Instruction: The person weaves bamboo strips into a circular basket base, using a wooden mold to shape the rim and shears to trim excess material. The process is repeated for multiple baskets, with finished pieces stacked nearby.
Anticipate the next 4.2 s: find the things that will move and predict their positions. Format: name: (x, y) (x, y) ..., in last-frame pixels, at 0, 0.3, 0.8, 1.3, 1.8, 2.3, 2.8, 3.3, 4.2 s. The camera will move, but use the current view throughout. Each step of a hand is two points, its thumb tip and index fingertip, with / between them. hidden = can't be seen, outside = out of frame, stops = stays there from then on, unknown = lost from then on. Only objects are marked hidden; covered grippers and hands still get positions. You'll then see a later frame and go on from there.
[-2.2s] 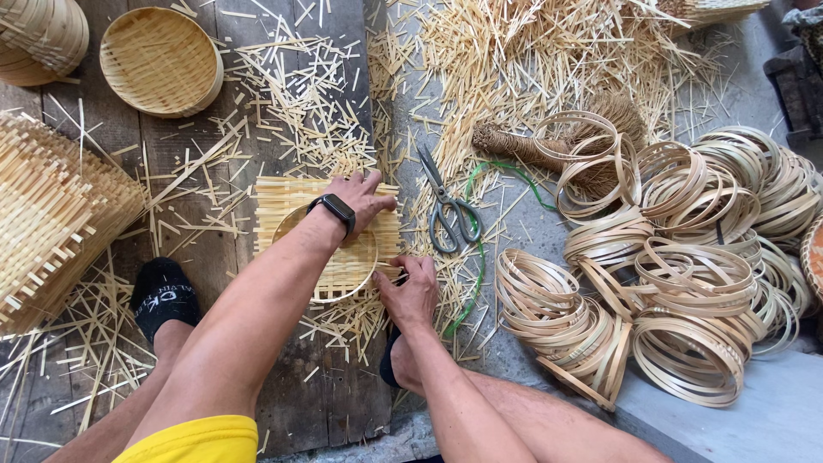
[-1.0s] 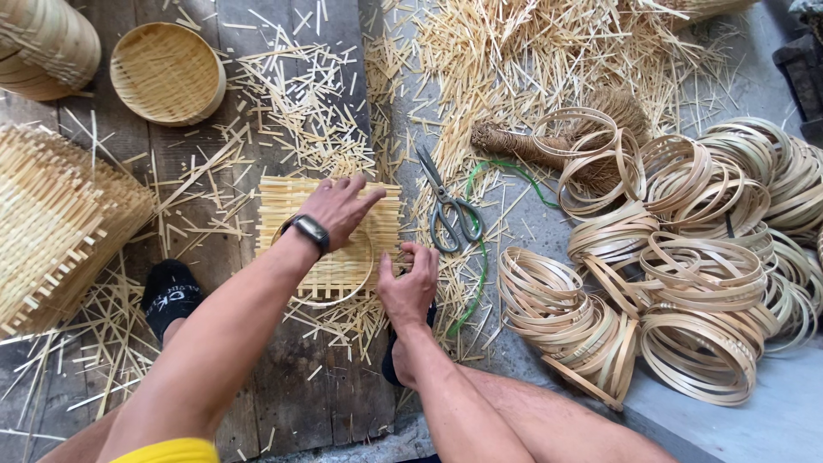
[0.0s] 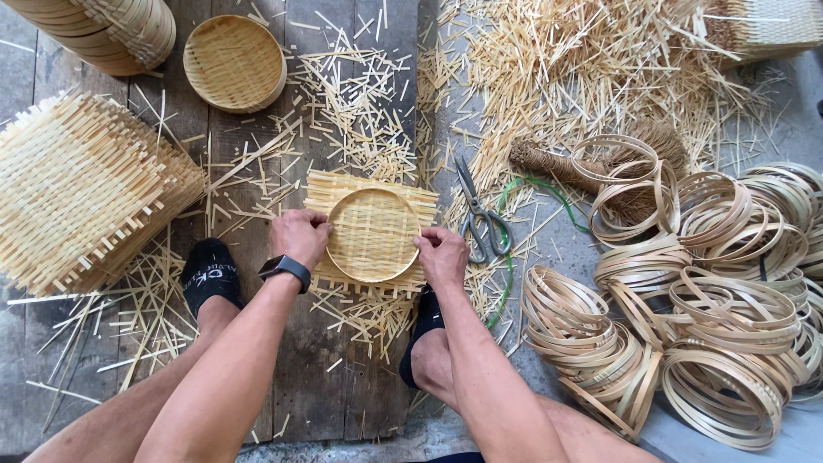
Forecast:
woven bamboo mat (basket base): (372, 234) (372, 234) (372, 234) (372, 234) (371, 222) (380, 219) (380, 218) (367, 237) (378, 223)
left hand: (327, 225)/(324, 216) (325, 226)/(324, 217) (326, 228)/(322, 220) (325, 231)/(319, 221) (360, 193)/(359, 180) (367, 194)/(368, 188) (368, 192)/(368, 185) (364, 198)/(366, 195) (377, 237)/(380, 221)
right hand: (418, 239)/(420, 234) (418, 234)/(421, 227) (419, 232)/(419, 225) (415, 231)/(419, 223) (352, 281)/(348, 217) (351, 267)/(350, 221) (354, 271)/(351, 220) (366, 233)/(377, 203) (525, 216)/(540, 226)

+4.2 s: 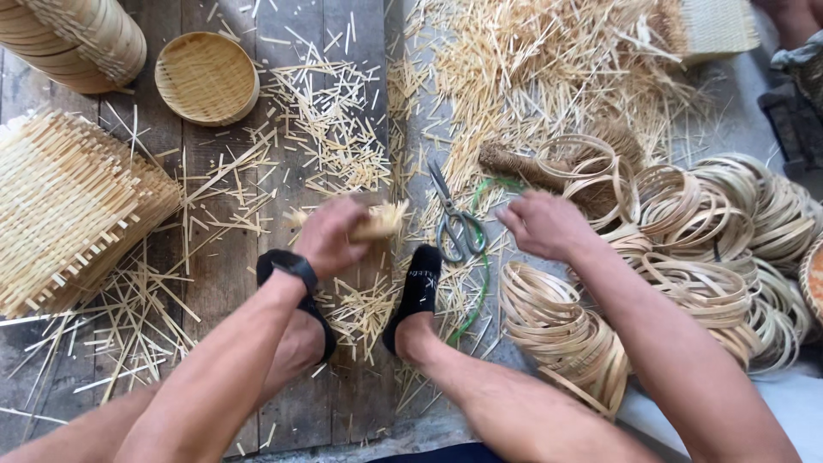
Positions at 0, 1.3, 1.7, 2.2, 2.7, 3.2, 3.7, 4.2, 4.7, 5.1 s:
woven bamboo mat (basket base): (360, 226) (339, 222) (344, 223) (353, 226) (346, 224) (359, 229) hidden hidden hidden hidden
round wooden mold with block handle: (360, 208) (352, 240) (359, 242) (362, 243) (354, 237) (365, 240) (360, 246) stops
large metal shears: (451, 213) (435, 269) (420, 246) (429, 245) (408, 232) (415, 235) stops
left hand: (360, 239)/(362, 224) (376, 265)/(328, 218) (373, 275)/(347, 214) (378, 276)/(347, 204) (378, 257)/(320, 188) (371, 264)/(351, 214) (356, 274)/(368, 223) (372, 278)/(378, 236) (384, 265)/(346, 214) (375, 265)/(340, 211)
right hand: (501, 214)/(516, 224) (416, 269)/(437, 270) (439, 259)/(448, 258) (449, 244)/(454, 247) (423, 238)/(435, 237) (432, 245)/(444, 240) (440, 242)/(448, 241) stops

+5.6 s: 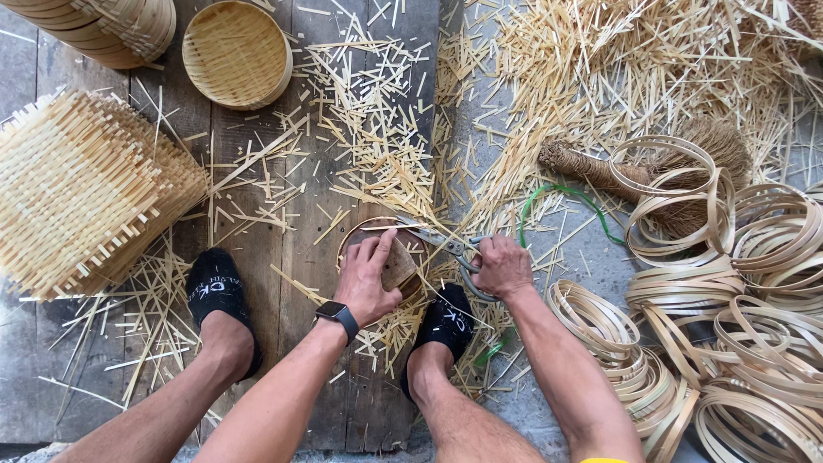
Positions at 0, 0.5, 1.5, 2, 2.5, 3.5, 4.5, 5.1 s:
woven bamboo mat (basket base): hidden hidden hidden hidden hidden (406, 280) (450, 232) (407, 239)
thin bamboo rim hoop: hidden hidden hidden hidden hidden (406, 280) (450, 232) (407, 239)
round wooden mold with block handle: (386, 260) (386, 264) (391, 265) (399, 271) (399, 271) (405, 259) (445, 255) (464, 261)
large metal shears: (455, 248) (455, 249) (475, 232) (520, 222) stops
left hand: (393, 292)/(392, 228) (386, 300)/(409, 244) (402, 302)/(417, 260) (389, 227)/(383, 223) (386, 223)/(379, 219) (368, 278)/(372, 275) (412, 250)/(406, 229) (376, 201)/(373, 205)
right hand: (482, 256)/(491, 255) (477, 255)/(489, 249) (482, 251)/(500, 251) (431, 254)/(433, 252) (432, 253)/(434, 254) (440, 269)/(435, 272) (460, 266)/(469, 235) (467, 280)/(474, 259)

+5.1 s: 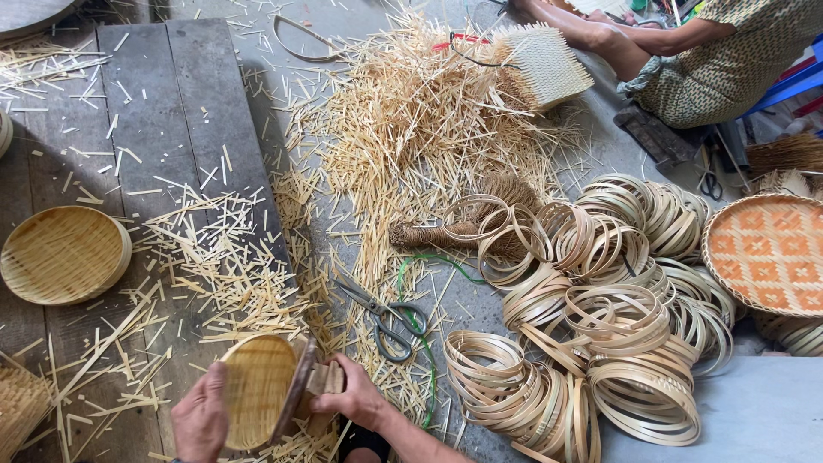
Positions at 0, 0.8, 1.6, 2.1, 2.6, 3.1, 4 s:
woven bamboo mat (basket base): (255, 391) (232, 344) (67, 264) (58, 241) stops
thin bamboo rim hoop: (255, 391) (232, 344) (67, 264) (58, 241) stops
round wooden mold with block handle: (311, 385) (299, 414) (326, 421) (274, 393) (247, 390) (248, 379) hidden
woven bamboo mat (basket base): hidden hidden outside outside outside outside (203, 406)
left hand: (210, 370)/(216, 373) (218, 402)/(237, 377) (72, 301)/(85, 292) (238, 383)/(258, 396) outside outside (181, 413)/(139, 409)
right hand: (314, 404)/(324, 377) (321, 424)/(319, 392) (348, 414)/(350, 381) (299, 392)/(284, 365) (293, 387)/(291, 397) (302, 382)/(297, 393) (286, 377)/(289, 362)

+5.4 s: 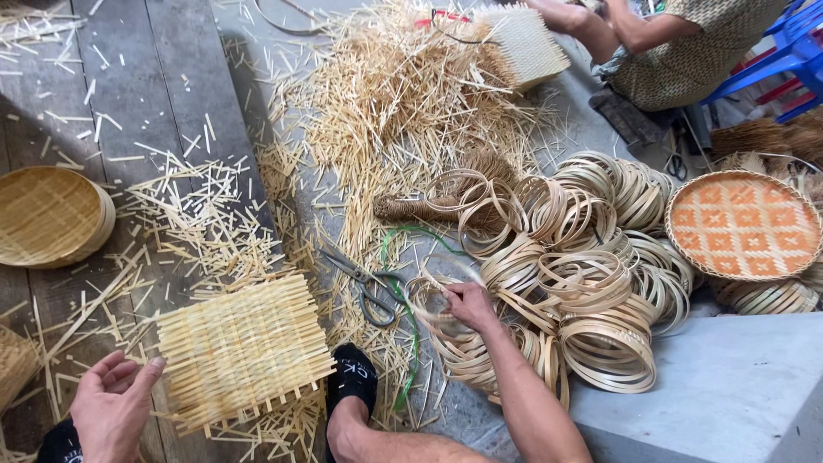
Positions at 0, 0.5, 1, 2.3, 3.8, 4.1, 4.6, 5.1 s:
woven bamboo mat (basket base): (244, 350) (244, 350) (244, 350) (244, 350) (244, 350) (244, 350) (244, 350) (255, 330)
thin bamboo rim hoop: (450, 291) (339, 348) (306, 410) (224, 343) (260, 348) (262, 345) stops
left hand: (158, 362)/(118, 359) (311, 334)/(305, 303) (203, 308)/(226, 376) (135, 318)/(150, 337) (206, 360)/(197, 355) (206, 360)/(198, 356) (212, 360)/(203, 356) (241, 308)/(247, 304)
right hand: (447, 295)/(444, 291) (363, 309)/(354, 299) (239, 374)/(240, 353) (285, 284)/(278, 296) (299, 321)/(301, 312) (300, 320)/(303, 310) (303, 321)/(307, 310) (244, 402)/(227, 342)

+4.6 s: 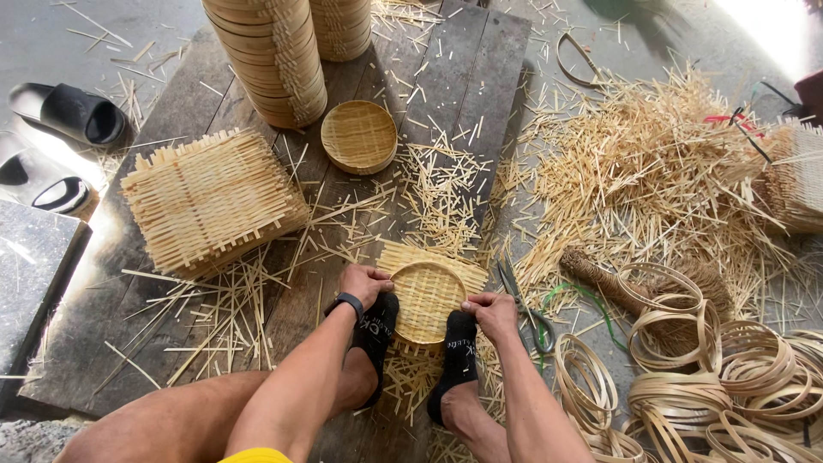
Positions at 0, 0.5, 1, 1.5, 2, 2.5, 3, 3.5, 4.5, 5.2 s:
round wooden mold with block handle: hidden hidden hidden hidden (435, 295) (387, 308) (413, 302) (418, 299) stops
large metal shears: (522, 309) (522, 309) (522, 309) (522, 309) (522, 309) (498, 309) (484, 348) (472, 330) (462, 313) (471, 316)
woven bamboo mat (basket base): (428, 296) (442, 289) (420, 295) (421, 295) (451, 321) (403, 315) (421, 302) stops
left hand: (391, 286)/(387, 279) (432, 264)/(434, 263) (428, 260)/(424, 263) (425, 254)/(425, 258) (431, 332)/(443, 315) (366, 335)/(373, 300) (418, 336)/(434, 284) (427, 325)/(422, 276) (420, 337)/(446, 297) (426, 342)/(443, 315)
right hand: (464, 306)/(470, 299) (397, 332)/(417, 282) (435, 266)/(437, 254) (445, 256)/(435, 262) (551, 350)/(551, 350) (498, 341)/(518, 326) (474, 352)/(493, 356) (488, 344)/(493, 344) (474, 333)/(489, 322) (483, 327)/(494, 326)

